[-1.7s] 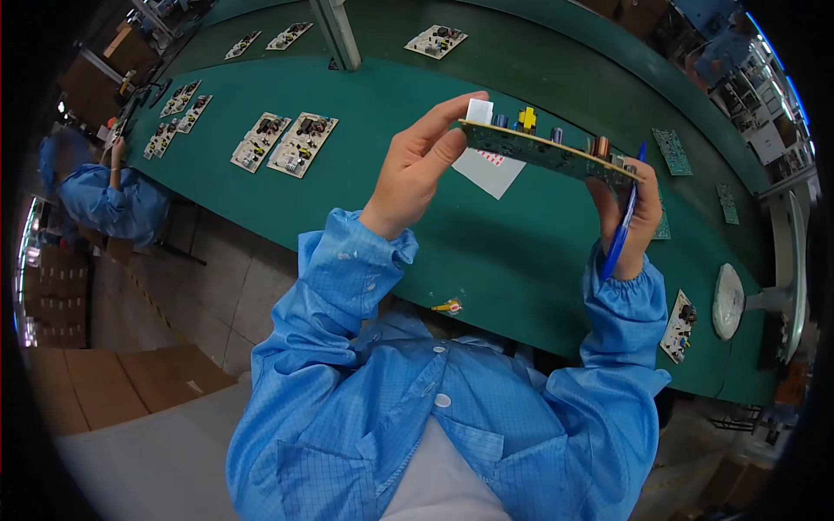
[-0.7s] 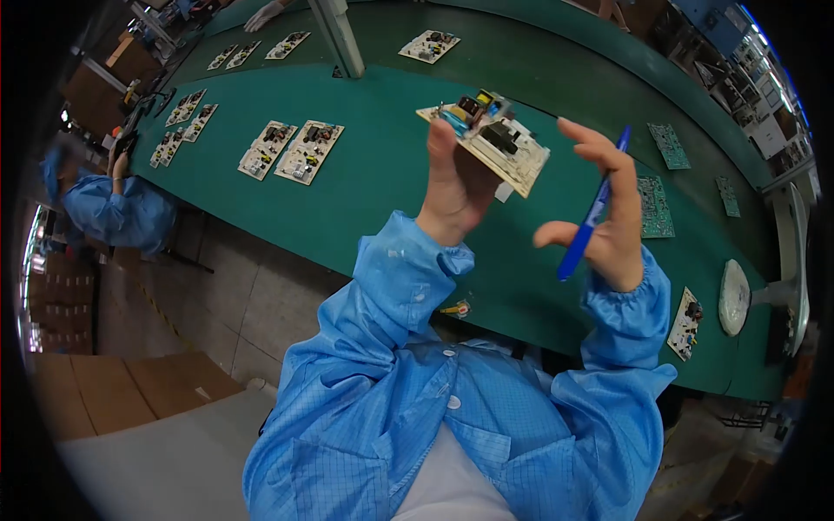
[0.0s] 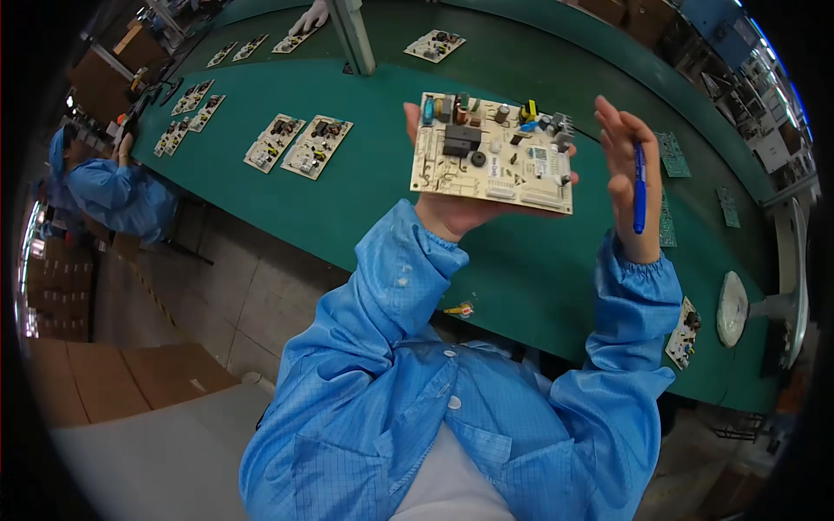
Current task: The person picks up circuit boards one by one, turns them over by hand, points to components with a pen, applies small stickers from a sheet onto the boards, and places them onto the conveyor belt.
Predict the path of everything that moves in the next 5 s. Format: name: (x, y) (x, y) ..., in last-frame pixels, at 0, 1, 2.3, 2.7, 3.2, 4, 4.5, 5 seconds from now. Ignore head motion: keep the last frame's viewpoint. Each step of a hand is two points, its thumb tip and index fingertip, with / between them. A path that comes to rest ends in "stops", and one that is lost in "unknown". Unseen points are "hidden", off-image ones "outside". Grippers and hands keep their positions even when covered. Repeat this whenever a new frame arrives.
blue pen: (640, 189) (631, 250) (650, 194) (728, 314) (710, 397) (666, 228) (646, 224) (692, 242)
cream and green circuit board: (493, 154) (495, 172) (533, 196) (667, 270) (723, 378) stops
cream and green circuit board: (666, 221) (666, 221) (666, 221) (666, 221) (666, 221) (661, 209) (610, 189) (597, 202)
left hand: (402, 101)/(534, 102) (404, 120)/(531, 113) (471, 130)/(573, 152) (552, 180)/(597, 227) (549, 179)/(592, 209) (515, 160)/(563, 183) (542, 153)/(567, 168) (514, 156)/(561, 161)
right hand: (623, 186)/(614, 120) (592, 232)/(595, 202) (613, 176)/(610, 169) (714, 289)/(718, 290) (717, 397)/(720, 391) (645, 237)/(677, 224) (621, 246)/(652, 196) (680, 220)/(676, 184)

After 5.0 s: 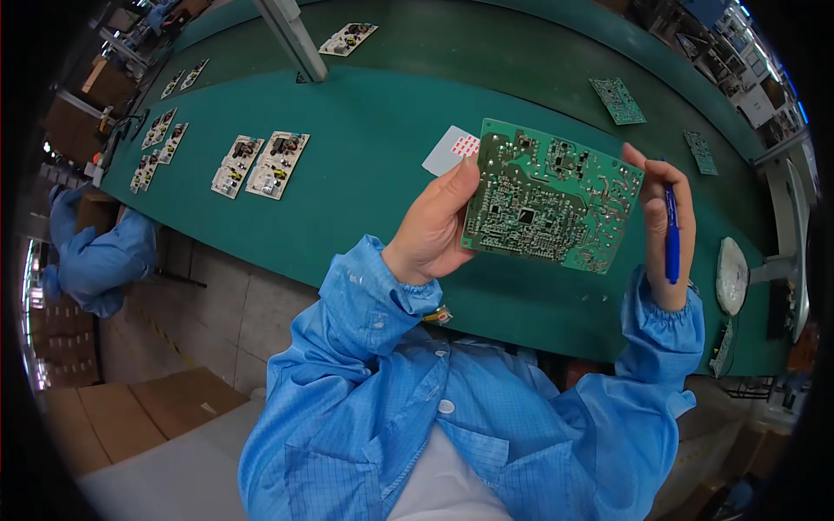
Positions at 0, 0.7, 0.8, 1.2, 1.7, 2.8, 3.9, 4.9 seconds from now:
blue pen: (671, 228) (692, 241) (695, 246) (694, 264) (683, 277) (651, 270) (664, 263) (620, 256)
cream and green circuit board: (551, 197) (557, 195) (557, 199) (559, 213) (551, 224) (535, 233) (536, 225) (536, 191)
left hand: (453, 156)/(509, 153) (443, 144)/(519, 146) (445, 145)/(516, 151) (441, 150)/(510, 158) (430, 159)/(496, 161) (414, 176)/(477, 172) (447, 201)/(497, 175) (467, 173)/(449, 111)
right hand: (654, 206)/(649, 161) (665, 180)/(632, 159) (666, 181)/(631, 159) (674, 199)/(644, 183) (660, 215)/(627, 193) (635, 243)/(610, 214) (643, 219)/(609, 195) (595, 217)/(614, 207)

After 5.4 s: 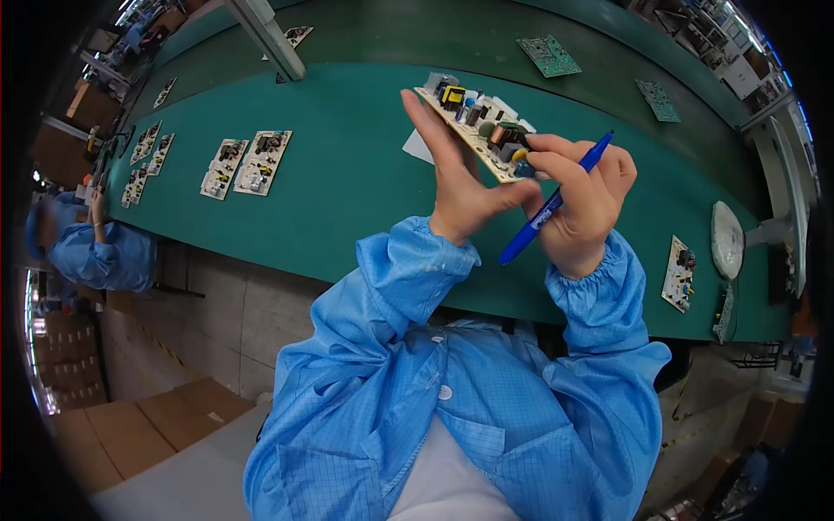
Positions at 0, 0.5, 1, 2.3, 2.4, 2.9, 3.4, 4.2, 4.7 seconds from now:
blue pen: (555, 199) (591, 148) (576, 167) (567, 205) (573, 208) (575, 148) (499, 58) (525, 52) (554, 152)
cream and green circuit board: (480, 128) (438, 123) (429, 139) (457, 170) (454, 168) (428, 158) (437, 55) (414, 34) (414, 34)
cream and green circuit board: (549, 56) (549, 56) (549, 56) (549, 56) (549, 56) (549, 56) (549, 56) (471, 15) (426, 101)
left hand: (542, 195)/(414, 93) (349, 108)/(454, 79) (359, 100)/(486, 81) (348, 129)/(487, 101) (355, 128)/(475, 102) (373, 110)/(487, 103) (401, 140)/(464, 149) (402, 133)/(457, 139) (388, 117)/(451, 112)
right hand: (526, 178)/(543, 160) (569, 151)/(552, 103) (527, 207)/(549, 109) (527, 188)/(542, 156) (523, 193)/(539, 157) (533, 116)/(529, 116) (477, 56)/(481, 54) (502, 56)/(539, 52) (508, 194)/(539, 118)

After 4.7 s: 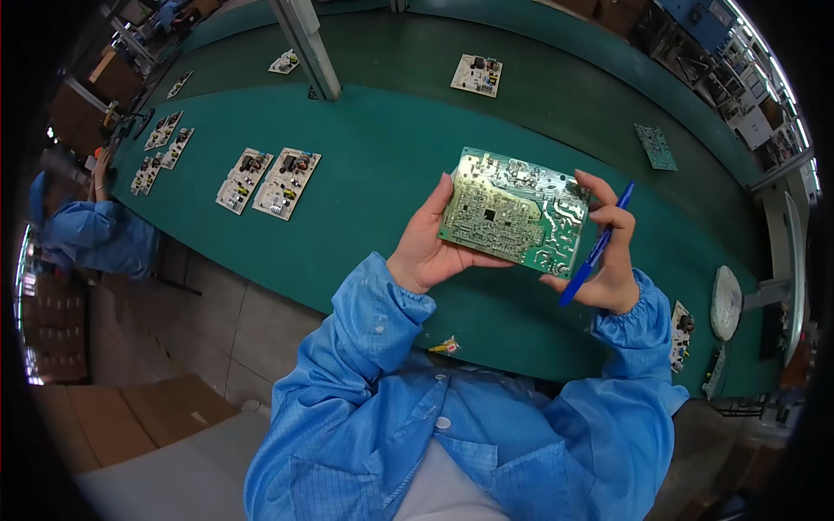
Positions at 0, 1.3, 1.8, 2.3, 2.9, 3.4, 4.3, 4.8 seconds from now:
blue pen: (597, 246) (672, 277) (669, 282) (660, 294) (650, 301) (644, 304) (651, 294) (627, 296)
cream and green circuit board: (515, 212) (549, 239) (547, 253) (537, 253) (541, 272) (538, 275) (529, 258) (532, 260)
left hand: (437, 174)/(499, 179) (454, 201)/(529, 197) (433, 197)/(521, 202) unknown
right hand: (545, 275)/(591, 213) (648, 221)/(613, 199) (643, 225)/(607, 207) (634, 236)/(602, 217) (621, 250)/(594, 230) (620, 262)/(594, 237) (629, 244)/(596, 225) (579, 268)/(579, 232)

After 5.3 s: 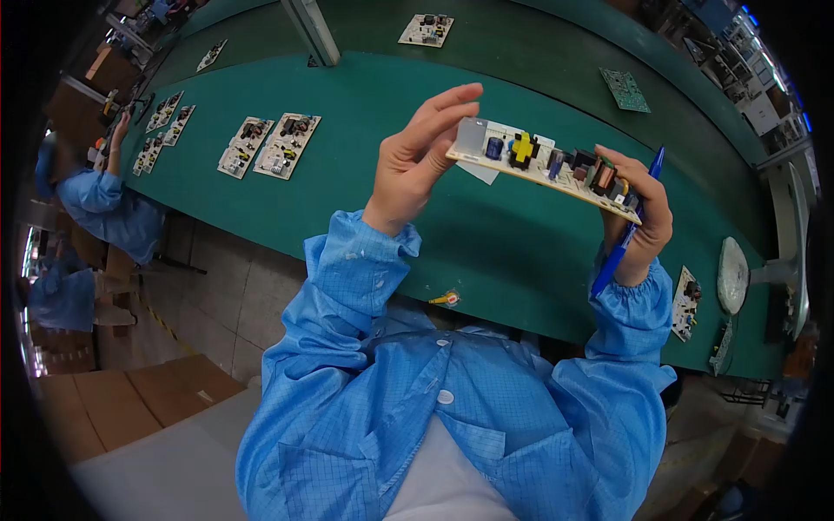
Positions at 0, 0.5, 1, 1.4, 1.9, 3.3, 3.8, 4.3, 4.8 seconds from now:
blue pen: (627, 228) (592, 213) (630, 172) (613, 176) (668, 234) (611, 229) (621, 160) (583, 94) (563, 67)
cream and green circuit board: (545, 167) (514, 139) (499, 122) (488, 131) (480, 152) (496, 181) (492, 171) (506, 85) (496, 43)
cream and green circuit board: (624, 90) (624, 90) (624, 90) (624, 90) (624, 90) (624, 90) (624, 90) (624, 90) (581, 37)
left hand: (458, 146)/(471, 104) (584, 231)/(444, 102) (373, 93)/(518, 82) (380, 89)/(519, 79) (376, 107)/(521, 88) (380, 132)/(516, 108) (416, 112)/(530, 120) (439, 126)/(511, 139) (453, 138)/(516, 154)
right hand: (603, 200)/(615, 165) (567, 186)/(584, 159) (605, 188)/(597, 108) (580, 186)/(584, 108) (645, 202)/(619, 172) (560, 213)/(584, 174) (583, 127)/(567, 128) (556, 82)/(552, 83) (545, 66)/(572, 62)

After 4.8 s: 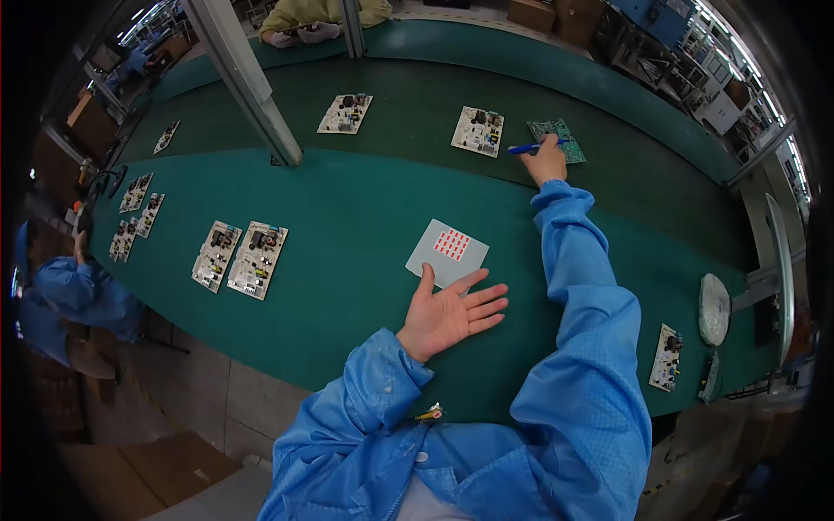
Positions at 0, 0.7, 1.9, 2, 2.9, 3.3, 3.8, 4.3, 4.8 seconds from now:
blue pen: (532, 147) (555, 190) (647, 349) (647, 336) (639, 325) (638, 324) (636, 333) (636, 343) (630, 341)
cream and green circuit board: (556, 139) (512, 177) outside outside (535, 498) (568, 449) (572, 428) (569, 436) (572, 440)
left hand: (423, 263)/(488, 272) (419, 254)/(473, 260) (413, 332)/(479, 290) (412, 335)/(478, 290) (410, 312)/(493, 307) (412, 312)/(495, 310) (399, 312)/(479, 301) (391, 316)/(469, 306) (389, 322)/(473, 293)
right hand: (513, 150)/(541, 140) (528, 210)/(558, 165) (626, 316)/(581, 292) (621, 302)/(577, 283) (628, 288)/(577, 271) (627, 286)/(573, 270) (620, 300)/(574, 286) (623, 311)/(574, 292) (622, 321)/(574, 291)

